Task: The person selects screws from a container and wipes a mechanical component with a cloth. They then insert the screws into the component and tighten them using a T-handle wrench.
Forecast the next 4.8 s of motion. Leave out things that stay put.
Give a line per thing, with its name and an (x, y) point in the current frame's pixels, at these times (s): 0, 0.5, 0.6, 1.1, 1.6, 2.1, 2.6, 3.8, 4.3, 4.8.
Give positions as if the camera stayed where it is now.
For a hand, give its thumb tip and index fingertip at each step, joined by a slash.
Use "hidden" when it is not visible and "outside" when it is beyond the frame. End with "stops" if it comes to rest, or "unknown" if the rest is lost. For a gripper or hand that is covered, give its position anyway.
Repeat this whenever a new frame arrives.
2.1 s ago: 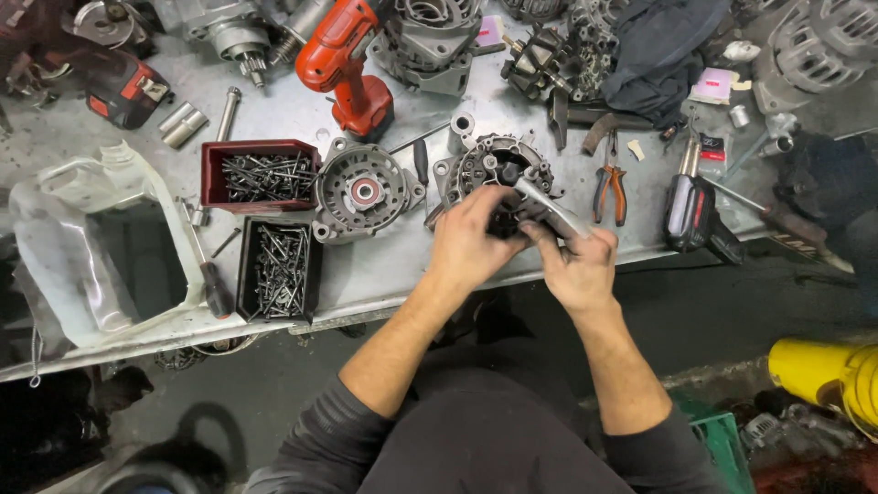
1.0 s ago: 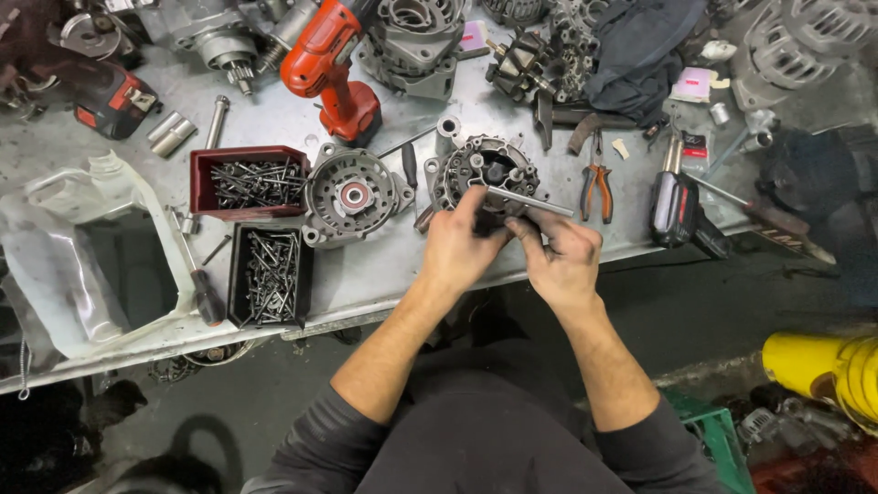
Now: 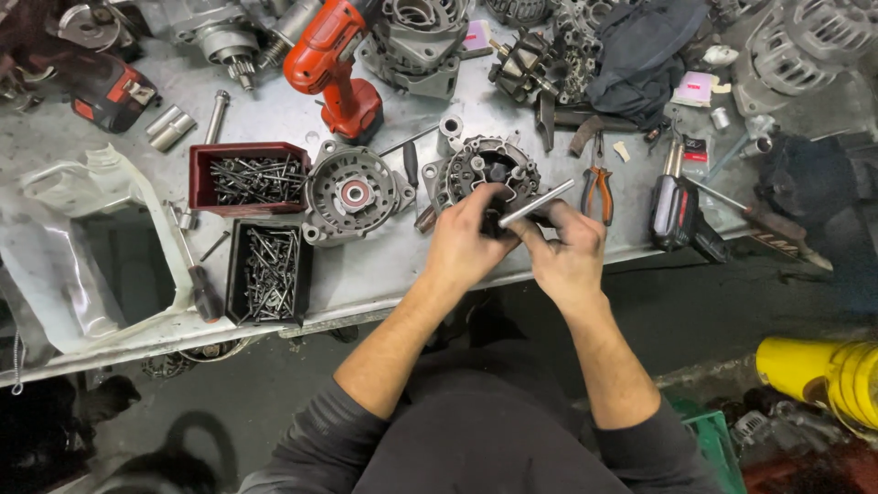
steel T-handle wrench: (535, 204) (536, 208) (532, 206) (548, 208) (593, 203) (550, 195) (533, 207) (519, 199) stops
left hand: (518, 233)/(506, 191) (511, 229)/(503, 194) (514, 233)/(503, 197) (514, 237)/(523, 191) (465, 237)/(449, 208) (485, 249)/(457, 233) (503, 249)/(478, 215) (509, 233)/(485, 195) (509, 220)/(491, 199) (517, 219)/(489, 199)
right hand: (513, 220)/(524, 203) (518, 224)/(521, 209) (520, 223)/(520, 206) (526, 220)/(542, 211) (549, 218)/(560, 215) (521, 214)/(532, 205) (505, 228)/(522, 205) (519, 232)/(513, 204) (509, 228)/(516, 210) (517, 230)/(518, 228)

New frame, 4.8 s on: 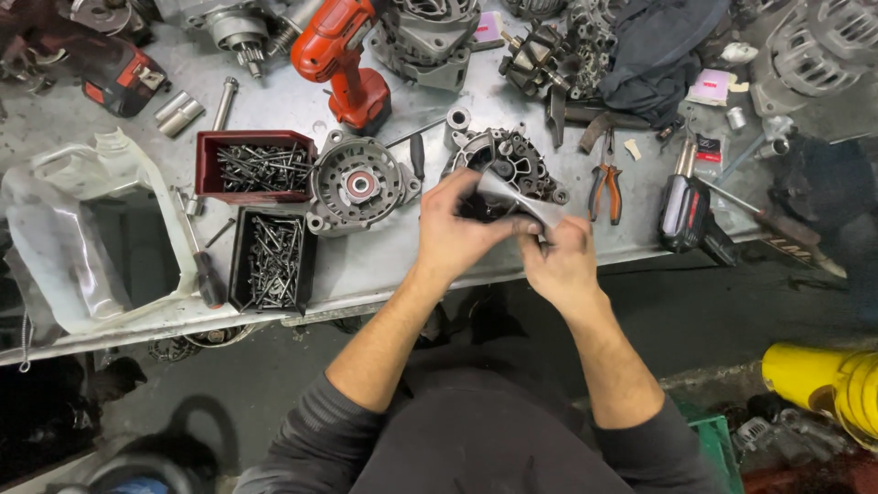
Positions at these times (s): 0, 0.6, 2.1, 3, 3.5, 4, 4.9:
steel T-handle wrench: (521, 200) (520, 195) (540, 211) (531, 206) (525, 206) (535, 206) (516, 206)
left hand: (523, 216)/(495, 194) (530, 217)/(498, 200) (525, 226)/(492, 155) stops
right hand: (523, 227)/(523, 225) (522, 228)/(518, 205) (523, 234)/(521, 219) (519, 228)/(533, 217) (524, 230)/(524, 214) (520, 225)/(532, 211) (510, 235)/(524, 211)

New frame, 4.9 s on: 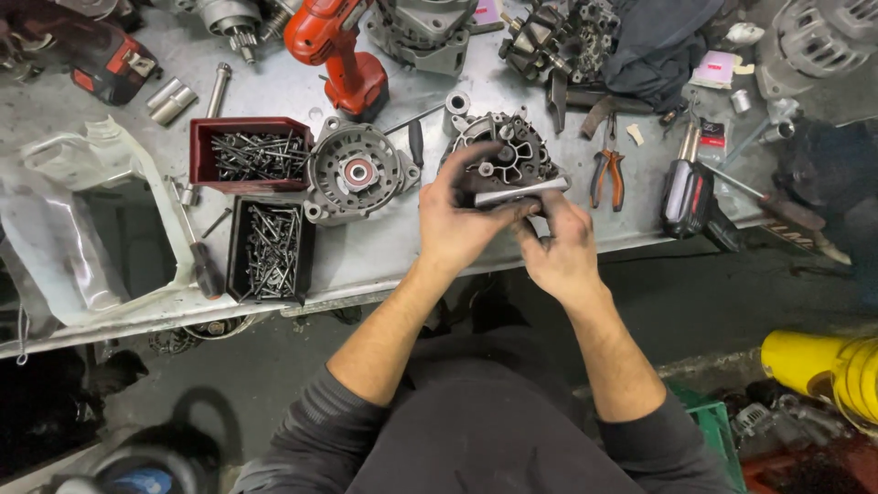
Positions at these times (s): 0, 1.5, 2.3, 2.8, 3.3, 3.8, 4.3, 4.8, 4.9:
steel T-handle wrench: (521, 192) (528, 176) (524, 176) (551, 184) (598, 185) (577, 194) (560, 163) (573, 154) (570, 148)
left hand: (531, 205)/(498, 144) (521, 195)/(499, 154) (477, 229)/(484, 120) (495, 229)/(491, 114) (501, 244)/(463, 163) (499, 228)/(459, 155) (506, 226)/(481, 126) (472, 220)/(507, 112) (476, 222)/(504, 110)
right hand: (514, 222)/(529, 196) (530, 197)/(575, 137) (542, 195)/(518, 161) (557, 198)/(539, 174) (634, 166)/(614, 144) (578, 186)/(554, 169) (569, 164)/(566, 137) (568, 135)/(591, 128) (561, 129)/(585, 120)

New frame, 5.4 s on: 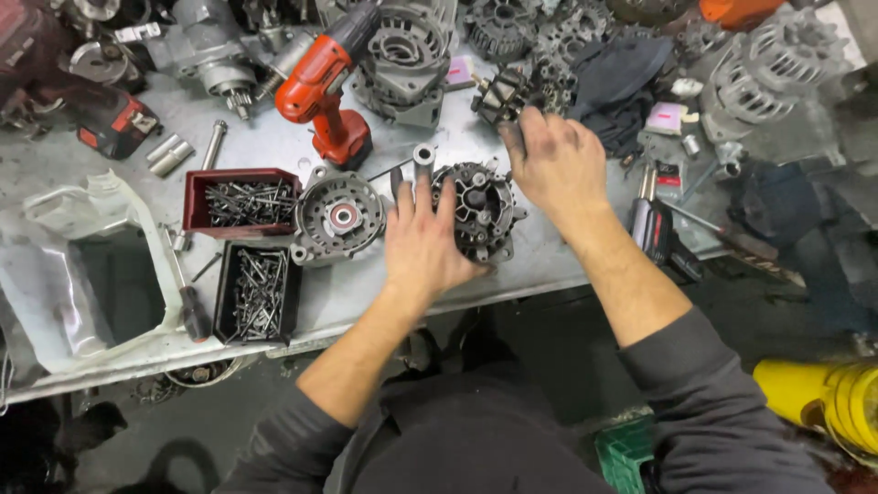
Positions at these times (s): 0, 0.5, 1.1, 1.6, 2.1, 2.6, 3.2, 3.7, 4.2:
steel T-handle wrench: hidden hidden (538, 206) (527, 252) (533, 221) (541, 232) (551, 244) (541, 219) (531, 191)
left hand: (485, 269)/(444, 173) (512, 265)/(475, 169) (477, 271)/(466, 176) (489, 273)/(467, 183) (495, 273)/(461, 190) (430, 268)/(469, 181) (444, 276)/(469, 189) (464, 280)/(462, 193) (452, 278)/(453, 190)
right hand: (501, 128)/(529, 133) (478, 109)/(503, 113) (501, 194)/(539, 197) (502, 274)/(520, 238) (512, 228)/(533, 208) (492, 196)/(521, 183) (546, 259)/(544, 227) (491, 190)/(517, 192) (514, 159)/(527, 127)

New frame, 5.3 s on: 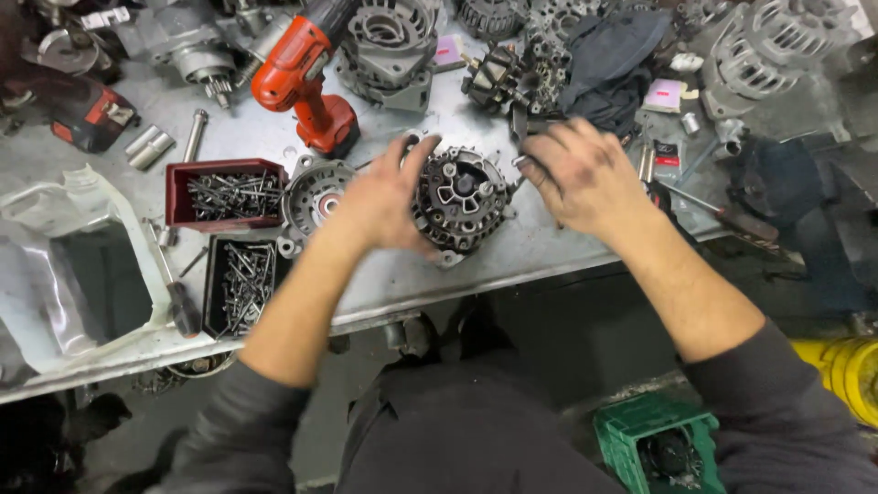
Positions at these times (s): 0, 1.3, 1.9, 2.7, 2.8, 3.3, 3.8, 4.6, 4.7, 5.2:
steel T-handle wrench: (525, 167) (524, 196) (523, 193) (529, 210) (532, 207) (514, 199) (504, 217) (505, 241) (506, 239) (491, 228)
left hand: (433, 252)/(421, 134) (434, 246)/(454, 160) (445, 252)/(455, 164) (511, 231)/(508, 217) (505, 225)/(508, 211) (486, 229)/(470, 196) (500, 250)/(485, 225) (498, 243)/(489, 223) (498, 248)/(496, 229) (488, 250)/(486, 224)
right hand: (524, 170)/(529, 146) (505, 196)/(541, 192) (497, 199)/(524, 188) (553, 199)/(535, 172) (556, 214)/(537, 186) (505, 217)/(508, 203) (511, 227)/(532, 186) (534, 243)/(494, 218) (518, 252)/(521, 225) (497, 237)/(481, 188)

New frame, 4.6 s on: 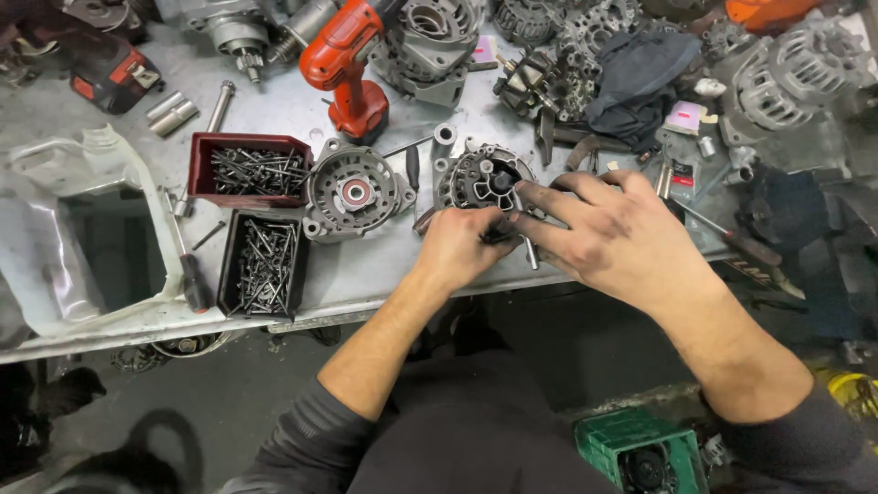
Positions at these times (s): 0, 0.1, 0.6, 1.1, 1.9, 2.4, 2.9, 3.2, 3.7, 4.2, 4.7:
steel T-handle wrench: (527, 239) (527, 238) (514, 225) (498, 227) (466, 189) (457, 166) (485, 212) (491, 177) (480, 193) (460, 209) (486, 220)
left hand: (513, 245)/(506, 224) (513, 249)/(512, 231) (504, 250)/(504, 224) (489, 239)/(480, 220) (450, 262)/(449, 180) (458, 262)/(455, 177) (464, 260)/(453, 179) (466, 260)/(454, 179) (472, 258)/(449, 179) (469, 253)/(451, 178) (460, 248)/(448, 177)
right hand: (555, 243)/(519, 215) (537, 252)/(542, 225) (519, 234)/(508, 185) (517, 203)/(455, 195) (508, 219)/(455, 181) (477, 199)/(470, 140) (515, 212)/(494, 195) (500, 206)/(499, 171) (477, 218)/(477, 143) (503, 226)/(460, 209) (506, 204)/(510, 199)

